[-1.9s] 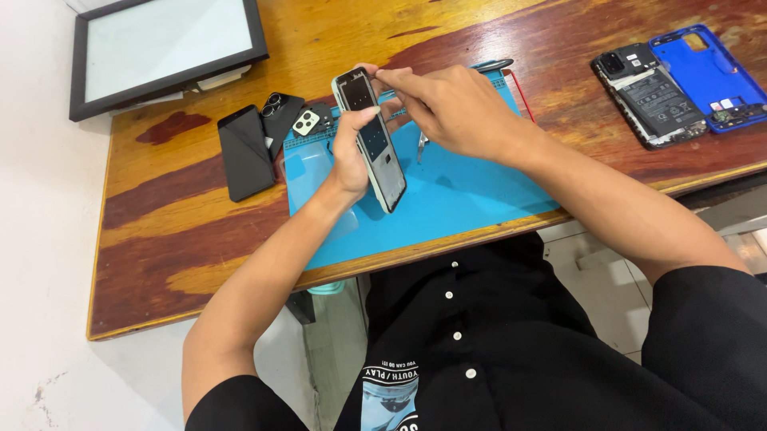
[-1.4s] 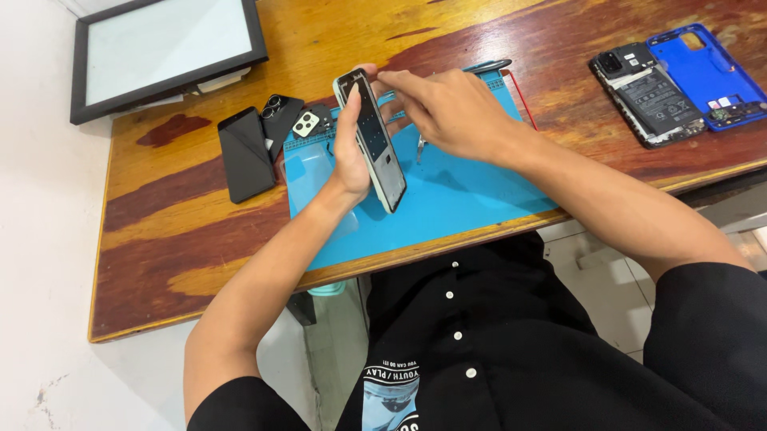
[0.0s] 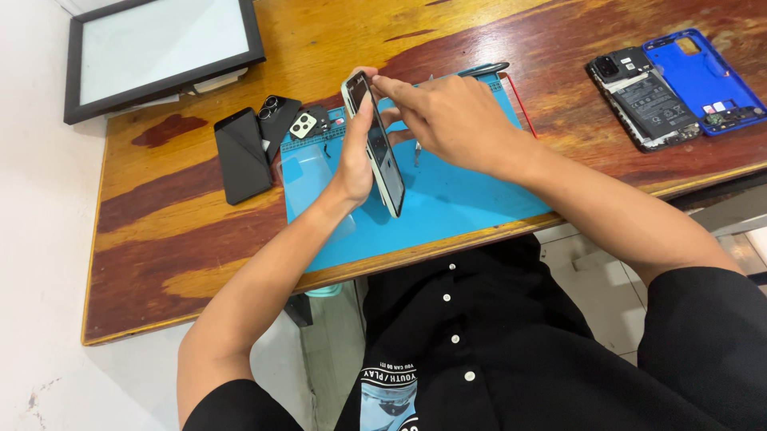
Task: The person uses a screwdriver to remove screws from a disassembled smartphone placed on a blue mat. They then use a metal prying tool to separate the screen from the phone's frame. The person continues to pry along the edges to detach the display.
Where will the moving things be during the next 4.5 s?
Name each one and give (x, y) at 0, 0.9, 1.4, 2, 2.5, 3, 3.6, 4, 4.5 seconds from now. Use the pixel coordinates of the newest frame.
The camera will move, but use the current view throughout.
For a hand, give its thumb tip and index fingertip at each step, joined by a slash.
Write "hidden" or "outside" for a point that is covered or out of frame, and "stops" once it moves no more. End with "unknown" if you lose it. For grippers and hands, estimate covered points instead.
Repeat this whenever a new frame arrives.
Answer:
left hand: (363, 100)/(381, 72) (375, 111)/(373, 73) (378, 111)/(369, 76) (371, 107)/(365, 79) (370, 107)/(367, 76) (373, 111)/(368, 79) (373, 110)/(372, 75) (367, 106)/(373, 70) (345, 98)/(362, 78)
right hand: (403, 110)/(378, 70) (427, 183)/(399, 146) (433, 201)/(409, 172) (437, 207)/(411, 180) (433, 201)/(413, 180) (437, 205)/(415, 186) (434, 202)/(415, 179) (427, 195)/(409, 168) (418, 184)/(400, 153)

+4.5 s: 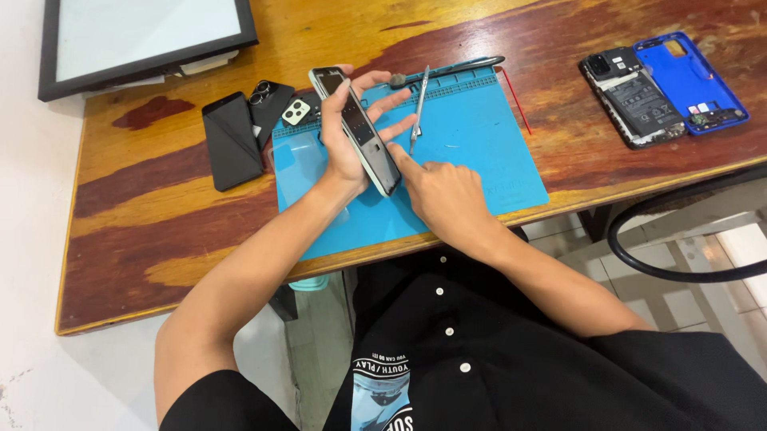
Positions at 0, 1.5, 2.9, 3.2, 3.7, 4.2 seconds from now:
smartphone with pale green frame: (357, 132) (374, 148) (385, 138) (376, 129) (368, 131) (357, 126)
left hand: (339, 86)/(356, 67) (374, 137)/(384, 60) (398, 131)/(375, 57) (387, 139)/(380, 49) (387, 139)/(364, 55) (369, 117)/(345, 52)
right hand: (410, 176)/(393, 144) (389, 126)/(380, 80) (399, 130)/(382, 68) (398, 118)/(387, 61) (399, 155)/(382, 122) (401, 172)/(384, 146)

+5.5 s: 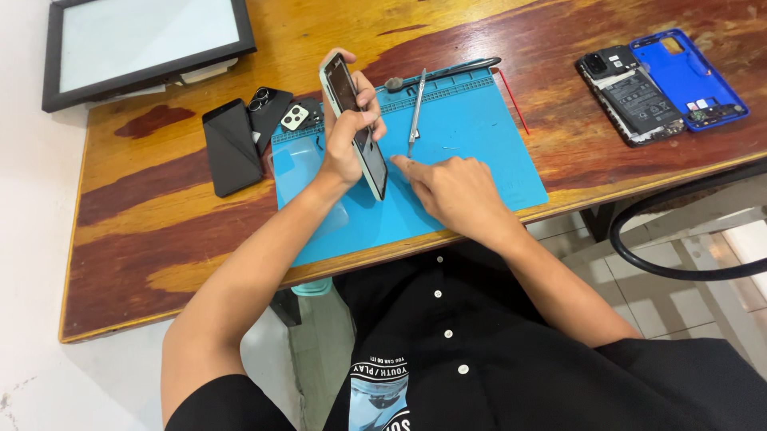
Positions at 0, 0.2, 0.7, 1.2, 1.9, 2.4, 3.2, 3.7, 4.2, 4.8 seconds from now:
smartphone with pale green frame: (355, 126) (359, 126) (365, 123) (371, 130) (371, 134) (369, 134) (379, 138) (382, 143) (380, 142) (376, 145)
silver precision screwdriver: hidden hidden (433, 146) (402, 130) (389, 129) (388, 128) (394, 146) (396, 142) (394, 146) (409, 164)
left hand: (365, 114)/(352, 60) (373, 118)/(360, 56) (375, 109)/(381, 55) (343, 104)/(391, 110) (331, 100)/(386, 118) (329, 99)/(384, 116) (343, 113)/(395, 122) (350, 126)/(397, 127) (347, 124)/(395, 127) (344, 133)/(392, 132)
right hand: (412, 179)/(393, 159) (412, 176)/(394, 154) (428, 157)/(433, 120) (406, 143)/(395, 126) (394, 142)/(387, 128) (392, 142)/(385, 129) (398, 154)/(389, 151) (402, 155)/(395, 166) (397, 156)/(389, 164) (402, 166)/(396, 160)

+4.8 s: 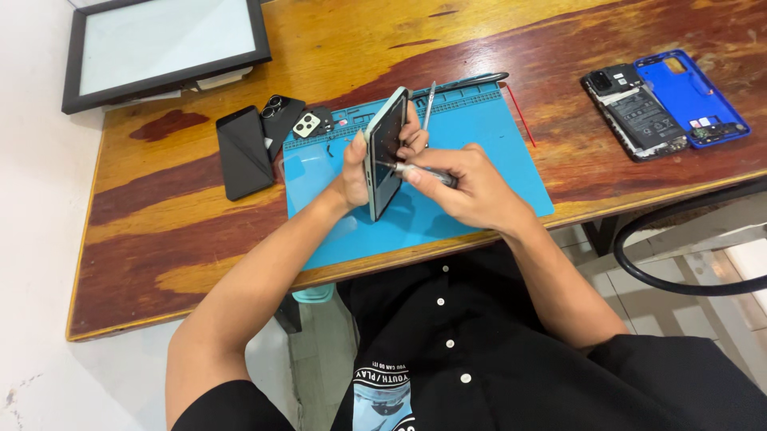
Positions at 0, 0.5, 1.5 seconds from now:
silver precision screwdriver: (417, 172) (409, 180) (422, 202)
left hand: (356, 141)/(401, 141) (363, 152)/(405, 144) (373, 156)/(416, 149)
right hand: (410, 174)/(404, 168) (402, 170)/(434, 202) (395, 218)/(424, 209)

